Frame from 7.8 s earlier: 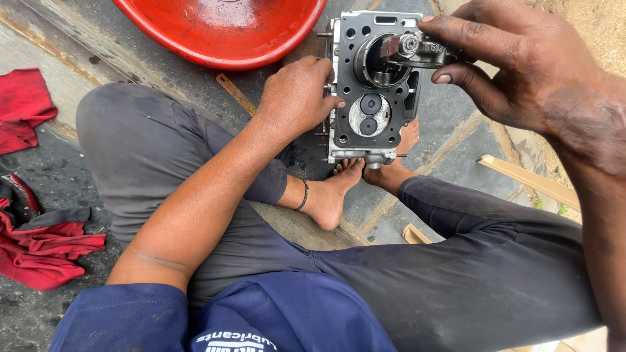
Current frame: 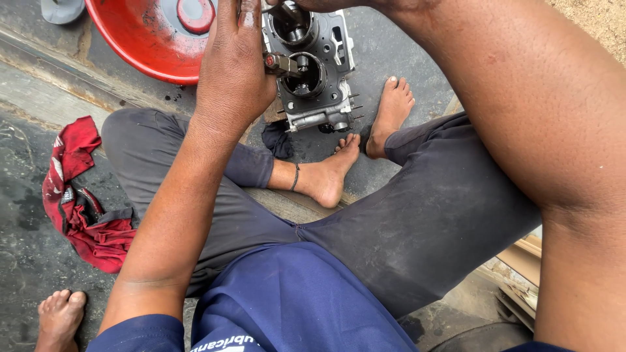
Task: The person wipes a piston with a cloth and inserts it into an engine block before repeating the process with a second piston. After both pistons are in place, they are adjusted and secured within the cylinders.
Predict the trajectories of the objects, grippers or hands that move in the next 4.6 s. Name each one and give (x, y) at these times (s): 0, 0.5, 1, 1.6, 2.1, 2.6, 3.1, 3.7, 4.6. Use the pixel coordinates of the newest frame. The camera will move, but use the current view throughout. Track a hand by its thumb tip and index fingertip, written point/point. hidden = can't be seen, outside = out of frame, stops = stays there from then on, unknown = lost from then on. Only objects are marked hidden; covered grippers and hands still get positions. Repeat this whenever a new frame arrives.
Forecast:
piston with connecting rod: (291, 17) (279, 14) (270, 8) (268, 8) (268, 9) (274, 16) (264, 11) outside outside
piston with connecting rod: (291, 70) (285, 70) (275, 62) (270, 60) (270, 60) (275, 58) (275, 62) (260, 47) (264, 41)
left hand: (261, 64)/outside (246, 56)/outside (242, 46)/outside (238, 38)/outside (240, 38)/outside (243, 34)/outside (243, 39)/outside (238, 41)/outside (249, 38)/outside

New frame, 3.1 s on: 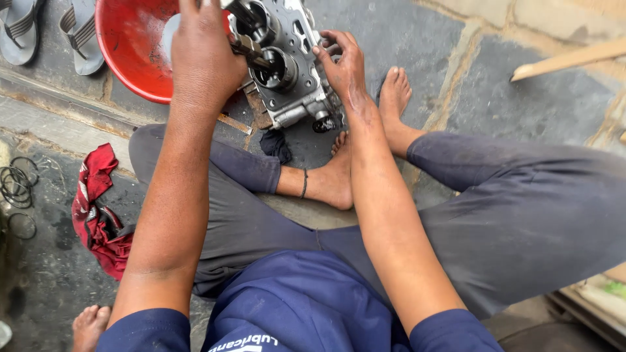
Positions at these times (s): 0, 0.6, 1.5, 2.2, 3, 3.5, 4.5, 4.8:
piston with connecting rod: (247, 17) outside outside outside outside outside outside outside
piston with connecting rod: (262, 62) (245, 45) (247, 39) (249, 36) (250, 37) (249, 37) (249, 35) (242, 32)
left hand: (232, 44)/outside (227, 45)/outside (236, 41)/outside (237, 38)/outside (246, 40)/outside (247, 43)/outside (235, 36)/outside (226, 34)/outside
right hand: (315, 49)/(324, 30) (300, 33)/(296, 3) (306, 31)/(300, 8) (309, 33)/(307, 10) (305, 28)/(299, 15) (306, 26)/(298, 15) (308, 27)/(304, 16) (306, 34)/outside

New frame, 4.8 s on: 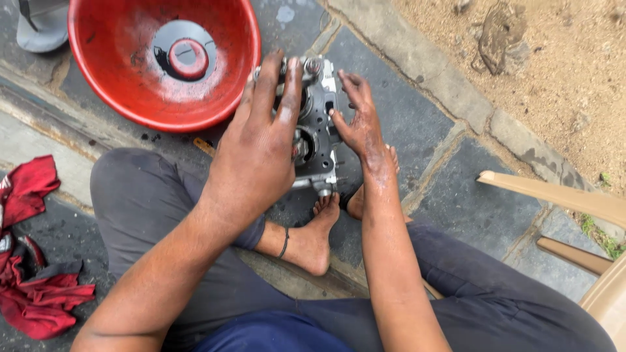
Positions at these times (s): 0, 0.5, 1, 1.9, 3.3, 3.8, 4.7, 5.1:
piston with connecting rod: (306, 83) (310, 86) (306, 78) (308, 74) (305, 94) (304, 95) (301, 100) (302, 104)
left hand: (278, 134)/(294, 61) (285, 154)/(300, 79) (291, 153)/(299, 78) (287, 134)/(299, 59) (271, 132)/(297, 58) (275, 130)/(284, 59) (263, 143)/(275, 68) (266, 143)/(276, 73)
right hand: (333, 112)/(339, 73) (329, 97)/(328, 71) (327, 94)/(324, 74) (327, 86)/(326, 64) unknown

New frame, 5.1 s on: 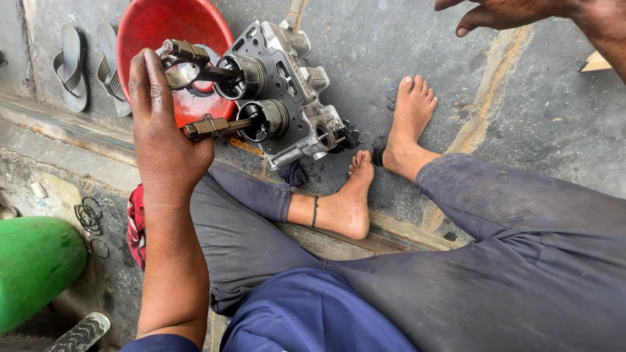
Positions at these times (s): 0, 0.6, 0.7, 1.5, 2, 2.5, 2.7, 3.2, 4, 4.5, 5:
piston with connecting rod: (210, 71) (205, 75) (207, 76) (172, 82) (168, 77) (174, 89) (173, 89) (157, 90) (151, 96) (164, 103) (169, 110)
piston with connecting rod: (237, 124) (234, 127) (237, 126) (234, 126) (237, 123) (239, 129) (237, 131) (225, 136) (224, 136) (226, 140) (243, 135)
left hand: (205, 123)/(148, 55) (200, 128)/(144, 62) (200, 122)/(143, 60) (200, 129)/(131, 64) (214, 128)/(130, 70) (221, 127)/(134, 67) (220, 133)/(130, 66) (211, 154)/(133, 73) (181, 120)/(133, 81) (178, 112)/(138, 86) (173, 121)/(136, 102)

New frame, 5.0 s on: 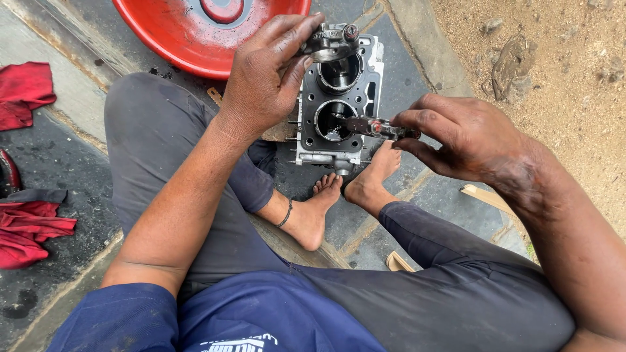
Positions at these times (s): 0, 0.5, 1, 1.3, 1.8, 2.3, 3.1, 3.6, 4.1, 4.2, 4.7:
piston with connecting rod: (334, 55) (328, 56) (324, 58) (321, 58) (310, 59) (306, 60) (306, 59) (307, 60) (315, 65) stops
piston with connecting rod: (360, 125) (367, 127) (372, 129) (376, 129) stops
left hand: (307, 58)/(316, 16) (302, 65)/(308, 26) (294, 68)/(303, 27) (287, 69)/(302, 23) (269, 63)/(275, 15) (277, 66)/(276, 14) (281, 69)/(277, 12) (278, 59)/(282, 23) (282, 73)/(289, 36) (281, 75)/(289, 41) (281, 78)/(289, 48)
right hand: (403, 147)/(398, 121) (419, 147)/(406, 120) (429, 151)/(411, 122) (430, 150)/(414, 117) (432, 152)/(412, 119) (427, 163)/(407, 110) (456, 108)/(434, 93) (409, 143)/(385, 106) (392, 136)/(383, 91) (394, 135)/(382, 98) (393, 128)/(384, 110)

